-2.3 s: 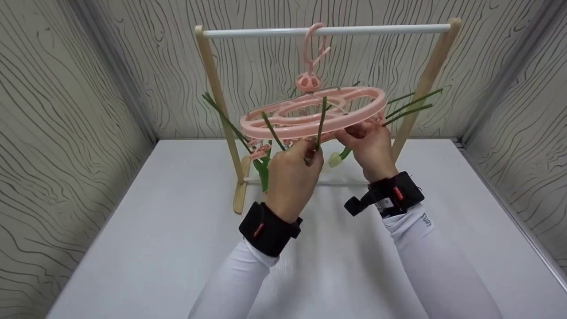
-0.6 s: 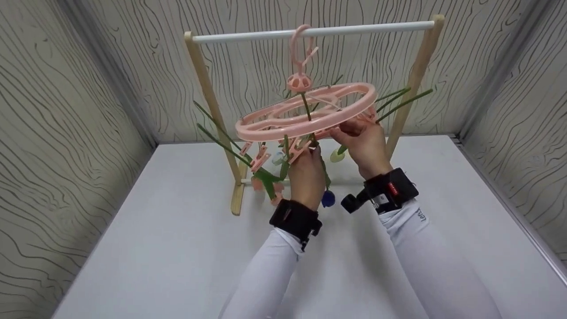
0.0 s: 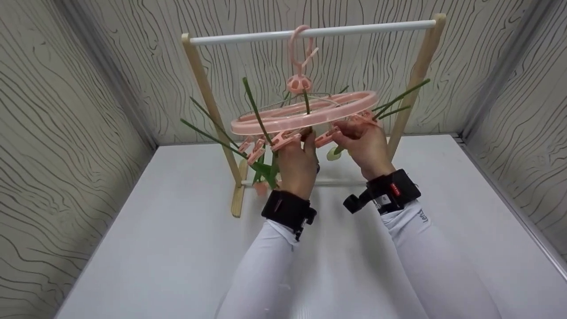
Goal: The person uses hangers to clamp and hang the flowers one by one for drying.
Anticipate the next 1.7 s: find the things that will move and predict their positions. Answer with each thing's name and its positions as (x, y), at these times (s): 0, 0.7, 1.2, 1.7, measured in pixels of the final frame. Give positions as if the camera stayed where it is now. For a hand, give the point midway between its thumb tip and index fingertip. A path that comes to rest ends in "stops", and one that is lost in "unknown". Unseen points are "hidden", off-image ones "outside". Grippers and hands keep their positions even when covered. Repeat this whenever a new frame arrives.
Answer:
left hand: (319, 139) (323, 135) (327, 136) (329, 145)

